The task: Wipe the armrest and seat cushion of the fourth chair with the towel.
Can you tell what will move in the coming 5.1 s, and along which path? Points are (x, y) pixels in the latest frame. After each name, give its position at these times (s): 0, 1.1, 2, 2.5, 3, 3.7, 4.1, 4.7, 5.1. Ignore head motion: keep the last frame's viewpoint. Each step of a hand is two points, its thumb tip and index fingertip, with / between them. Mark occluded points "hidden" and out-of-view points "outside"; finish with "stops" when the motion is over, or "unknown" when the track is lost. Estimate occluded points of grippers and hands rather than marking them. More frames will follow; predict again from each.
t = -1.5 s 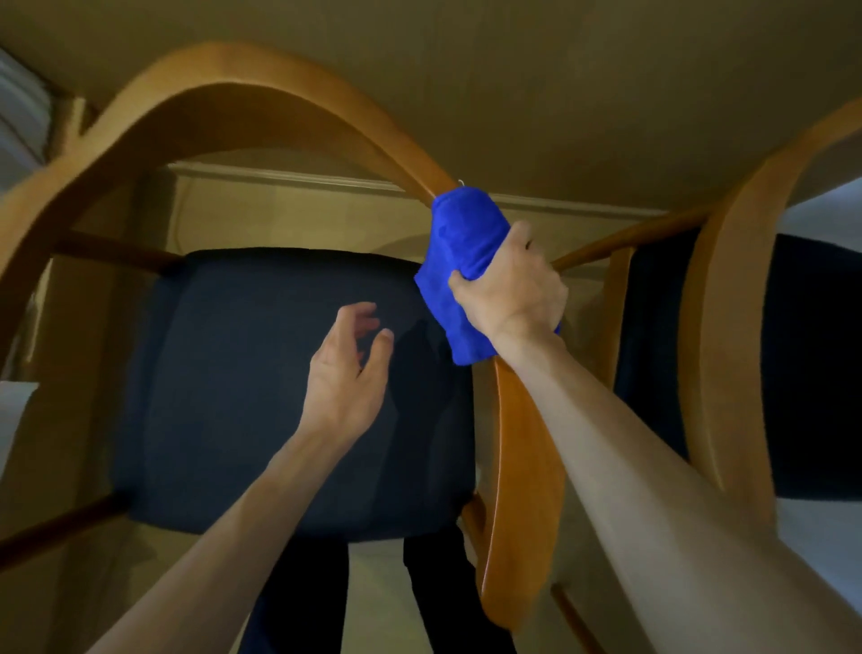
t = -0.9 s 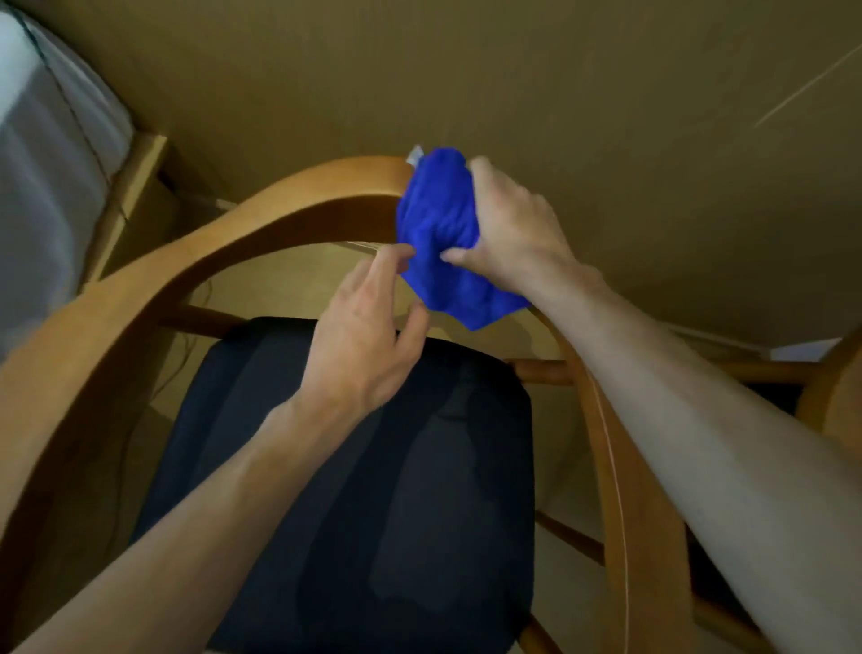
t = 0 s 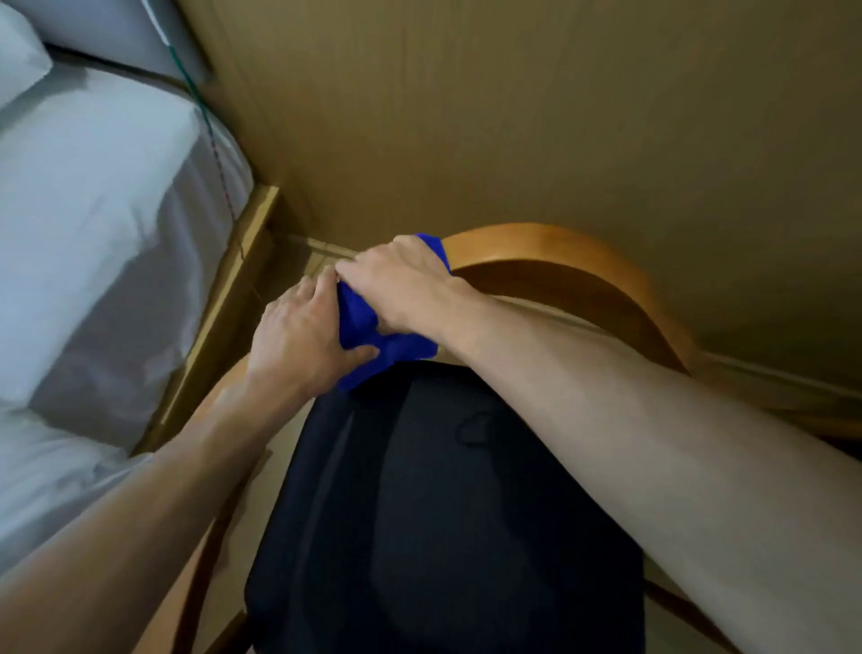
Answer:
blue towel: (380, 321) (738, 478) outside outside (730, 494) (471, 278) (315, 345) (457, 278) (600, 326)
left hand: (375, 349)/(336, 276) (718, 446)/(768, 433) outside outside (701, 452)/(755, 431) (445, 285)/(442, 241) (307, 384)/(270, 354) (441, 295)/(430, 242) (599, 300)/(639, 271)
right hand: (373, 315)/(351, 279) (740, 517)/(817, 495) outside outside (721, 527)/(779, 487) (501, 288)/(501, 234) (325, 330)/(299, 311) (487, 277)/(472, 228) (637, 352)/(662, 311)

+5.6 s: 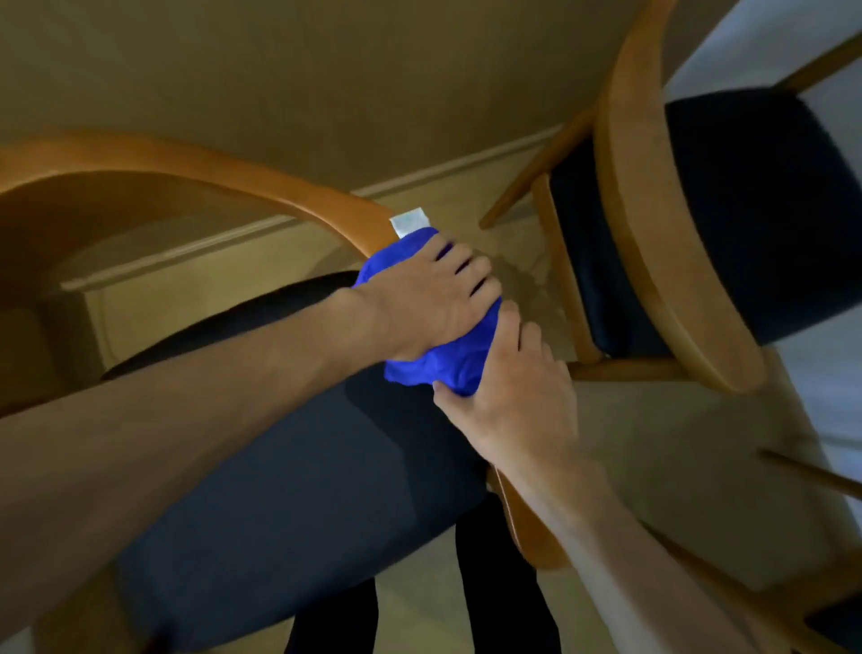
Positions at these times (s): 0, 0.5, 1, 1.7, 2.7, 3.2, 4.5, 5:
blue towel: (434, 317) (515, 480) (474, 384) (261, 226) outside outside outside outside
left hand: (426, 328)/(479, 281) (530, 502)/(574, 489) (453, 396)/(526, 354) (197, 187)/(213, 135) outside outside outside outside
right hand: (429, 380)/(501, 299) (516, 557)/(552, 527) (457, 440)/(513, 376) (240, 256)/(273, 163) outside outside outside outside

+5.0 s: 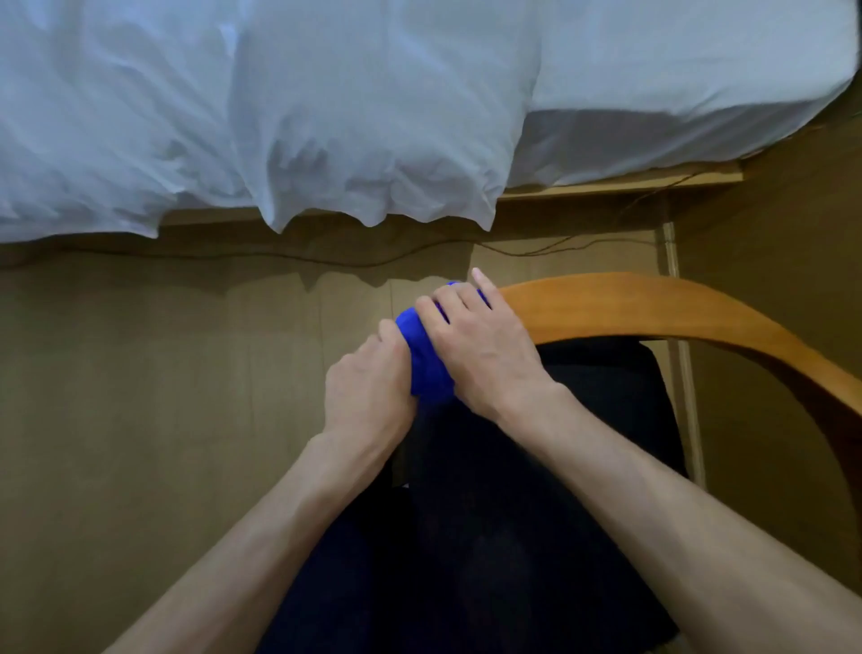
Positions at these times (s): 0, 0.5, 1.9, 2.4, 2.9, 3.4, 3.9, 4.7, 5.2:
blue towel: (431, 351) (586, 309) (553, 313) (758, 369) outside outside outside (618, 603) (856, 606)
left hand: (396, 376)/(390, 352) (597, 306)/(601, 268) (573, 345)/(579, 269) (779, 381)/(817, 348) outside outside outside (593, 594)/(589, 586) (806, 572)/outside
right hand: (455, 358)/(425, 305) (626, 334)/(644, 265) (581, 332)/(597, 261) (817, 409)/(854, 377) outside outside outside (603, 649)/(593, 646) outside

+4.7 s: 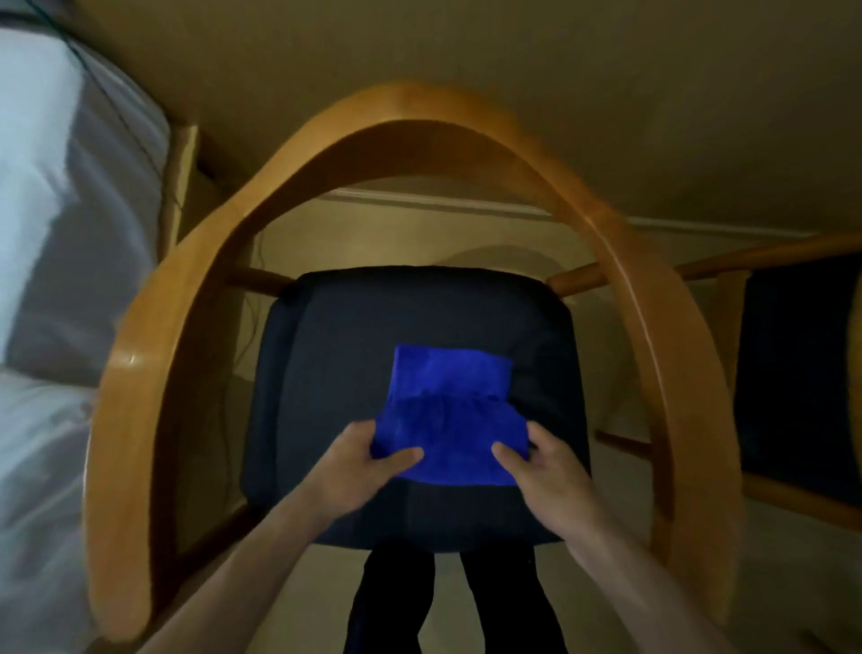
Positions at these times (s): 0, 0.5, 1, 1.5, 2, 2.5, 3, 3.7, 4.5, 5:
blue towel: (451, 418) (412, 257) (430, 462) (422, 458) (420, 446) (424, 438) (430, 415) (437, 410) (435, 318) (425, 278)
left hand: (424, 453)/(422, 450) (369, 297)/(355, 225) (404, 506)/(383, 493) (413, 461)/(409, 454) (398, 432)/(356, 406) (406, 428)/(393, 394) (391, 426)/(396, 399) (415, 438)/(419, 374) (419, 338)/(411, 296) (397, 281)/(413, 265)
right hand: (490, 444)/(492, 449) (459, 278)/(460, 213) (465, 485)/(480, 479) (446, 430)/(448, 420) (444, 419)/(471, 375) (461, 418)/(459, 396) (486, 418)/(465, 401) (482, 435)/(448, 380) (458, 342)/(444, 313) (453, 289)/(434, 260)

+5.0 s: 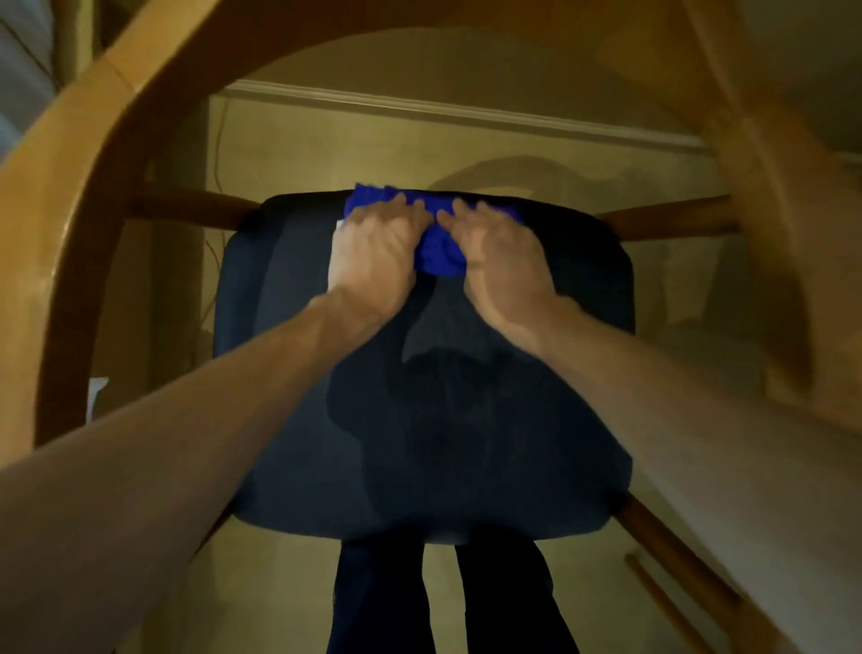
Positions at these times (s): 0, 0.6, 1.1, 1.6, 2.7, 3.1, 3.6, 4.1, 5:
blue towel: (434, 235) (432, 170) (421, 359) (398, 169) (327, 202) (334, 390) (292, 231) (233, 291) (227, 254)
left hand: (395, 240)/(416, 216) (391, 198)/(401, 145) (393, 378)/(424, 319) (352, 177)/(376, 151) (286, 217)/(302, 164) (308, 416)/(321, 356) (256, 246)/(261, 203) (210, 330)/(186, 278) (199, 292)/(192, 249)
right hand: (473, 251)/(445, 208) (472, 192)/(422, 155) (466, 379)/(432, 323) (444, 203)/(407, 125) (375, 222)/(339, 161) (369, 386)/(333, 359) (339, 239)/(295, 196) (295, 273)/(230, 231) (269, 241)/(223, 214)

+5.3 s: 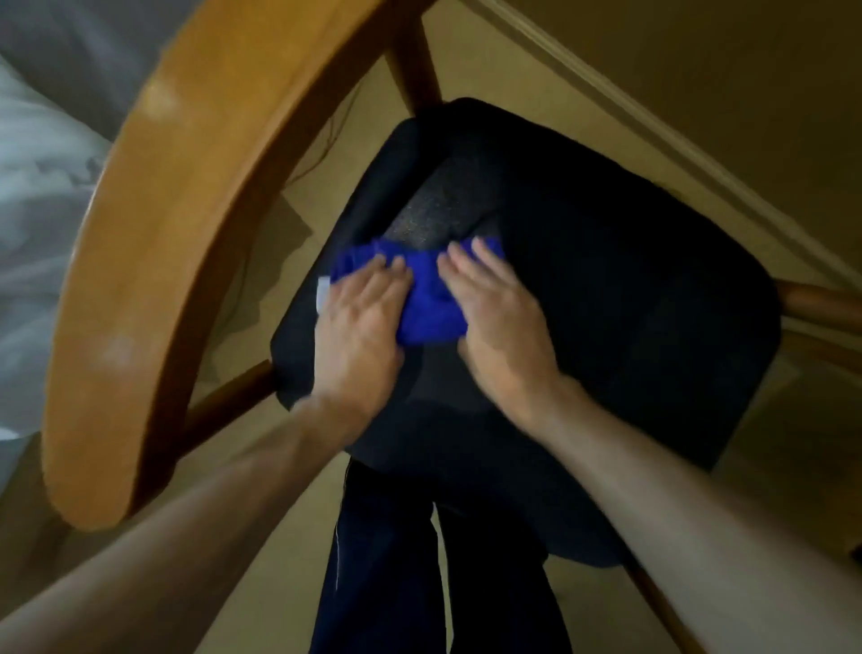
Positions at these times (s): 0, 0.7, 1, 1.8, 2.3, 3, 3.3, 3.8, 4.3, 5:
blue towel: (422, 291) (727, 241) (598, 427) (641, 398) (774, 323) (812, 332) (680, 432) (758, 420) (555, 464) (563, 479)
left hand: (389, 325)/(402, 268) (700, 218)/(727, 214) (546, 448)/(599, 419) (580, 397)/(645, 379) (740, 311)/(797, 304) (794, 299)/(830, 303) (628, 417)/(691, 420) (692, 405)/(741, 354) (529, 386)/(582, 357) (462, 410)/(510, 390)
right hand: (480, 305)/(447, 251) (747, 282)/(754, 222) (602, 470)/(631, 401) (640, 437)/(676, 379) (771, 374)/(811, 336) (814, 356)/(839, 336) (638, 475)/(712, 437) (724, 463)/(819, 433) (523, 523)/(576, 459) (515, 527)/(590, 482)

